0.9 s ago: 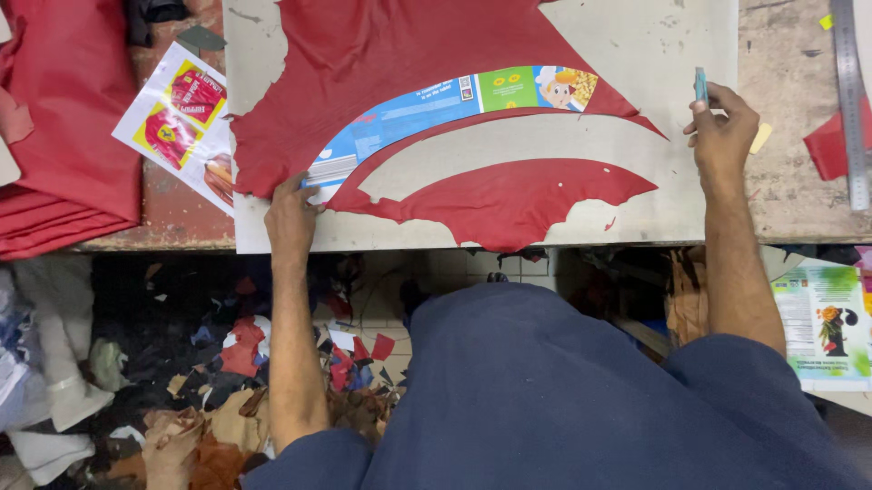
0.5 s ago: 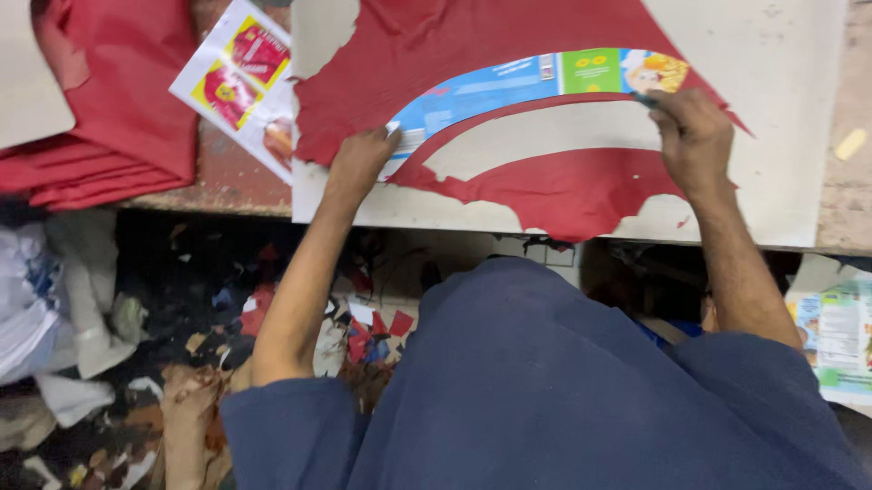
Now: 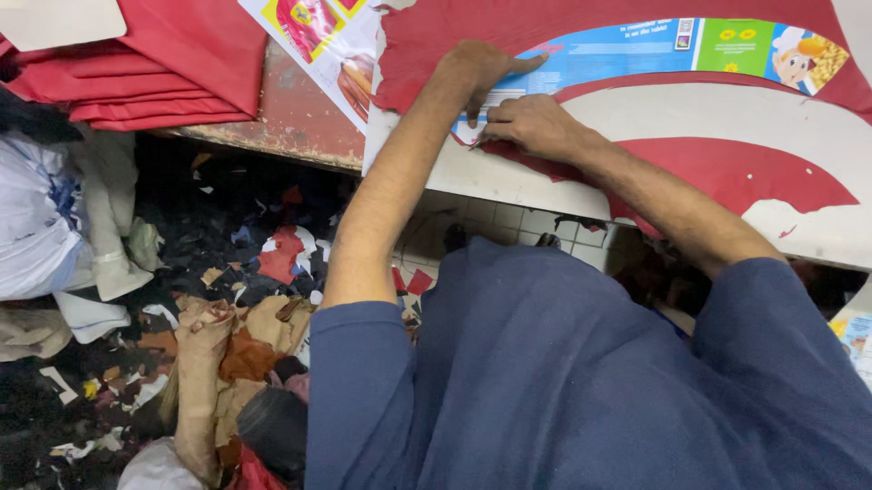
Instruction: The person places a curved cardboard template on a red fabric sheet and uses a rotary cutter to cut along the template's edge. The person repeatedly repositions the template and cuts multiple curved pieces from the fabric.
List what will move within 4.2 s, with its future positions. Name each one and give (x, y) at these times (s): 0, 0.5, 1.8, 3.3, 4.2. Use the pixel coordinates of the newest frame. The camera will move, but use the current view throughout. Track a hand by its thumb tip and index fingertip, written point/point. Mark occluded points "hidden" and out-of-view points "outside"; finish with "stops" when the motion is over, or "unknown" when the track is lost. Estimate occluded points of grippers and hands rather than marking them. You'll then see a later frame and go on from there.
teal-handled cutter: (482, 139) (480, 137) (773, 84) hidden hidden
wide red fabric offcut: (722, 174) (722, 174) (722, 174) (841, 131) outside
long thin red fabric strip: hidden hidden hidden (592, 87) outside
left hand: (463, 116)/(548, 58) (469, 109)/(560, 51) (451, 119)/(540, 61) (463, 108)/(556, 50) (473, 66)/(538, 45)
right hand: (504, 139)/(484, 135) (499, 143)/(483, 136) (742, 87)/(729, 84) outside outside

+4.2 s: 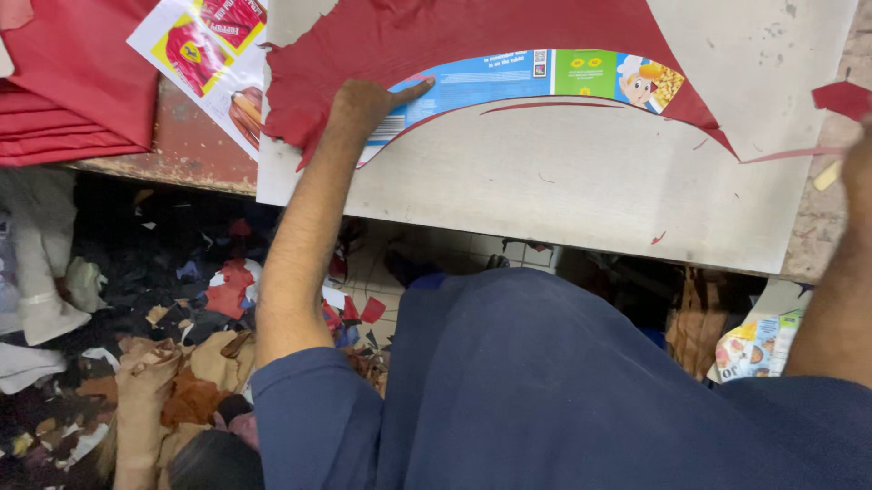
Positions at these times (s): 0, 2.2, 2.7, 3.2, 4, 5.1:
teal-handled cutter: hidden (406, 132) (462, 104) (538, 103) (460, 127) (671, 131)
long thin red fabric strip: (811, 152) hidden hidden hidden (808, 113) (808, 113)
right hand: (790, 121)/(809, 95) (424, 129)/(408, 130) (476, 106)/(456, 102) (557, 107)/(542, 98) (487, 138)/(465, 132) (660, 145)/(669, 117)

